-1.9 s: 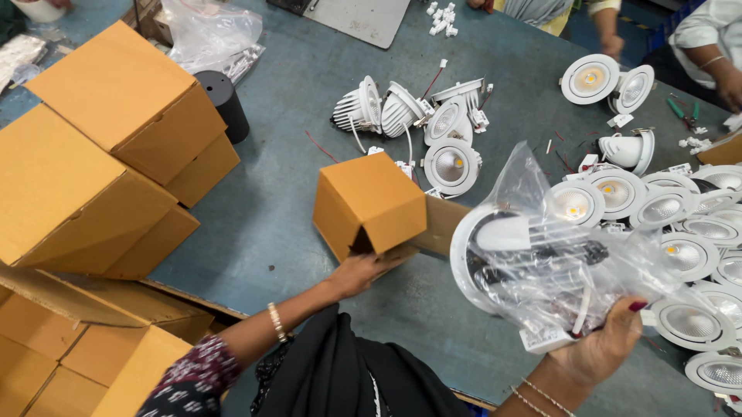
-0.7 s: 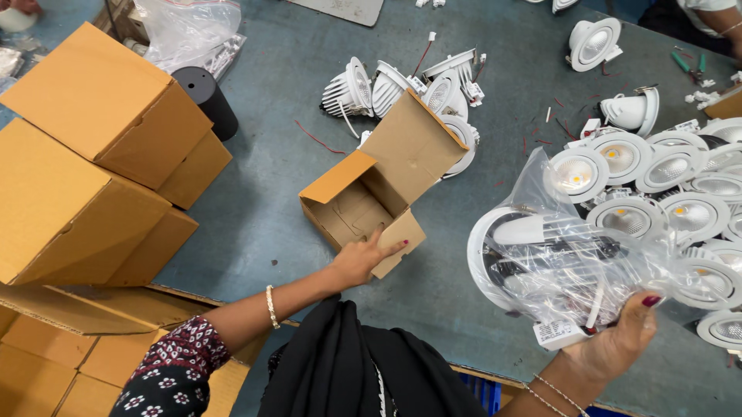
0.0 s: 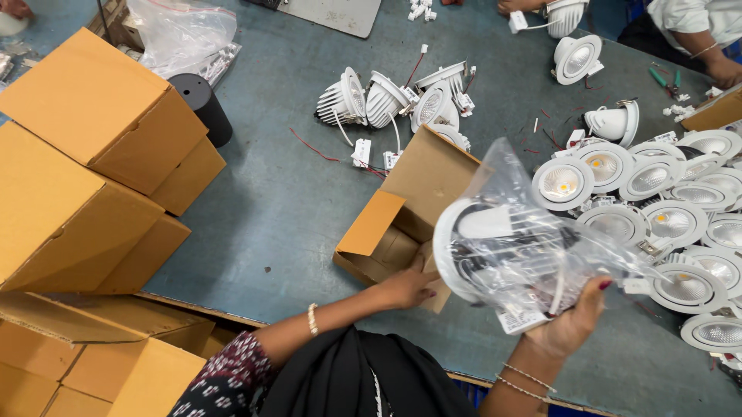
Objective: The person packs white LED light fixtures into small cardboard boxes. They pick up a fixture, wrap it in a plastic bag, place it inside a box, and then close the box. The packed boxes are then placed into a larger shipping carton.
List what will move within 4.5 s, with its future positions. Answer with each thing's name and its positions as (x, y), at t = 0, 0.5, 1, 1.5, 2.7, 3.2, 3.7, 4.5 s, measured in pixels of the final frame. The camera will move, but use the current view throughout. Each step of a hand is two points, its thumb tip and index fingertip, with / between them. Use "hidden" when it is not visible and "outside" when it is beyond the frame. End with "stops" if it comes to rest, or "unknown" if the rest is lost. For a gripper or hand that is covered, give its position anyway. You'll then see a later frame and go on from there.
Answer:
white LED fixture in plastic bag: (510, 255) (438, 248) (410, 244) (391, 248) (418, 246) hidden hidden hidden
small cardboard box: (392, 243) (395, 242) (406, 246) (407, 243) (413, 245) (403, 242) (406, 245) (401, 248)
left hand: (428, 290)/(443, 265) (361, 231)/(359, 226) (341, 236)/(351, 241) (346, 238)/(354, 243) (410, 277)/(415, 250) (402, 279)/(423, 257) (379, 287)/(376, 252) (361, 285)/(366, 274)
right hand: (608, 281)/(589, 251) (503, 247)/(489, 255) (458, 238)/(444, 241) (415, 244)/(416, 245) (481, 255)/(474, 255) (428, 235)/(452, 208) (432, 289)/(440, 261) (429, 290)/(438, 273)

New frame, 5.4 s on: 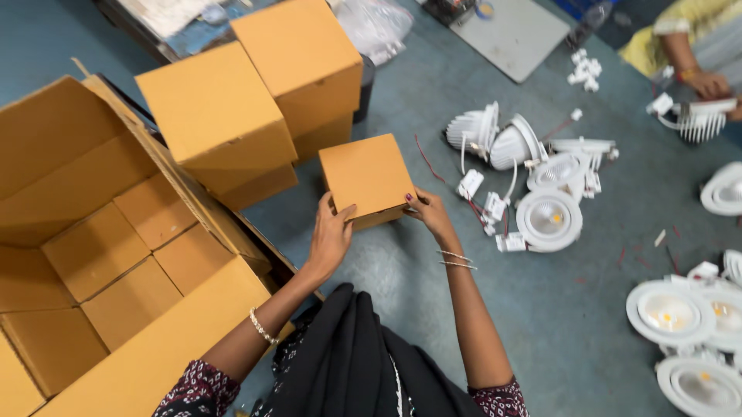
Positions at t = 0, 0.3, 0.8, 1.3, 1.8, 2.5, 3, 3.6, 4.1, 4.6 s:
small cardboard box: (366, 180) (342, 159) stops
small cardboard box: (52, 345) (52, 345) (52, 345) (52, 345) (52, 345) (52, 345) (73, 328) (117, 300) (116, 299) (93, 298)
large shipping carton: (116, 272) (116, 272) (116, 272) (116, 272) (54, 314) (35, 316) stops
left hand: (351, 223)/(352, 205) (332, 204)/(332, 185) (291, 233)/(302, 217) (120, 290)/(59, 310) outside outside outside (134, 246)/(33, 277) (142, 268)/(42, 273) (56, 295)/outside
right hand: (407, 195)/(403, 184) (384, 165)/(381, 158) (405, 209)/(397, 208) (429, 260)/(420, 266) (423, 243)/(417, 252) stops

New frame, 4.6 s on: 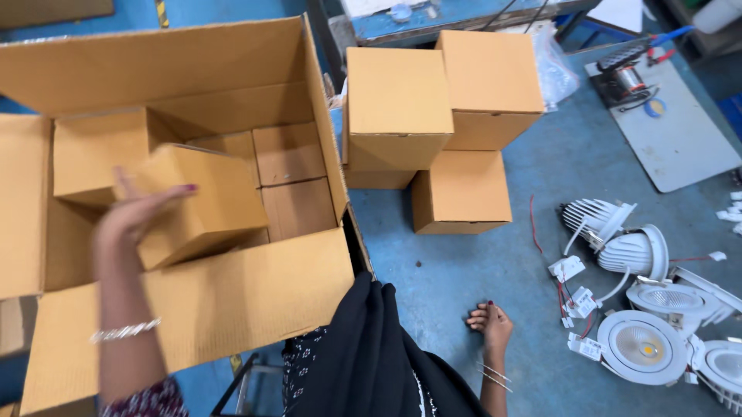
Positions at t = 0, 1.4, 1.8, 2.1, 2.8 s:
small cardboard box: (197, 203) (483, 326) (491, 329) (495, 331) (498, 336)
left hand: (189, 191)/(108, 173) (539, 380)/(574, 368) (493, 378)/(539, 336) (502, 388)/(539, 340) (568, 256)/(594, 243)
right hand: (491, 301)/(479, 305) (506, 394)/(492, 384) (508, 388)/(518, 381) (511, 395)/(525, 388) (515, 391)/(553, 413)

